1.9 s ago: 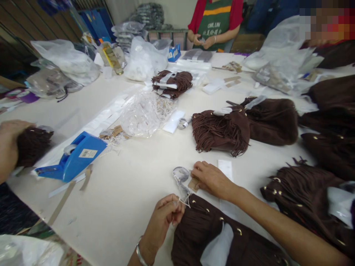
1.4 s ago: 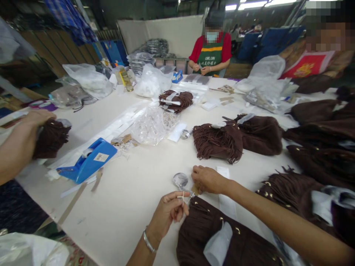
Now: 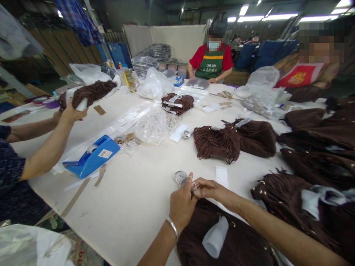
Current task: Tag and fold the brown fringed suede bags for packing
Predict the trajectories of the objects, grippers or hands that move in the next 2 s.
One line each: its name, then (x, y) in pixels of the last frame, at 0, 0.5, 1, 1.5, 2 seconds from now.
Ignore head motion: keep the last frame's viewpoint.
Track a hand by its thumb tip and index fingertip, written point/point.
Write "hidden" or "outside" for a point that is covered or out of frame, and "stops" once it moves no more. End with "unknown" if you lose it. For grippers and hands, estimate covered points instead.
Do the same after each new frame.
brown fringed suede bag: (222, 238) (221, 245) (225, 231) (224, 223) (228, 227)
brown paper hang tag with string: (194, 190) (168, 198) (167, 201) (165, 203) (165, 203)
coiled plastic-wrapped strap: (181, 178) (181, 178) (179, 179) (198, 182) (203, 189)
left hand: (197, 194)/(194, 175) (166, 192)/(165, 193) (169, 186)/(165, 183) (201, 186)/(200, 189) (203, 189)/(203, 192)
right hand: (198, 193)/(194, 190) (200, 204)/(195, 191) (186, 175)/(180, 167) (204, 183)/(195, 171) (205, 184)/(202, 180)

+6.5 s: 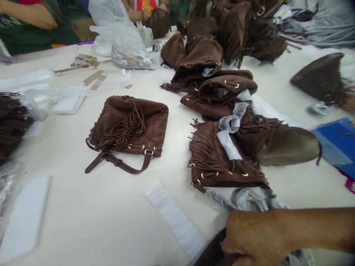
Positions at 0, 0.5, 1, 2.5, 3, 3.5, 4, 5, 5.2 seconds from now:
brown fringed suede bag: (222, 255) outside outside outside outside outside outside outside outside
coiled plastic-wrapped strap: (297, 259) (297, 259) (286, 246) (226, 238) (226, 256) hidden hidden hidden hidden
right hand: outside/(239, 265) outside/(226, 261) (318, 258)/(299, 228) (234, 248)/(220, 225) (238, 262)/outside outside outside outside outside/(213, 260)

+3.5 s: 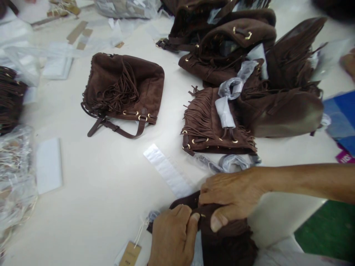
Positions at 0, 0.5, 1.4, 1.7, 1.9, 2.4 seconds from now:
brown fringed suede bag: (214, 235) (214, 236) (214, 242) (210, 244) (217, 263) (218, 262)
left hand: (193, 216)/(191, 227) (192, 214)/(191, 226) (188, 214)/(187, 227) (185, 207)/(184, 210) (187, 218)/(182, 205) (189, 237)/(184, 216)
right hand: (216, 228)/(209, 215) (225, 220)/(199, 205) (227, 228)/(205, 219) (212, 217)/(192, 199) (216, 207)/(209, 194) (224, 205)/(209, 198)

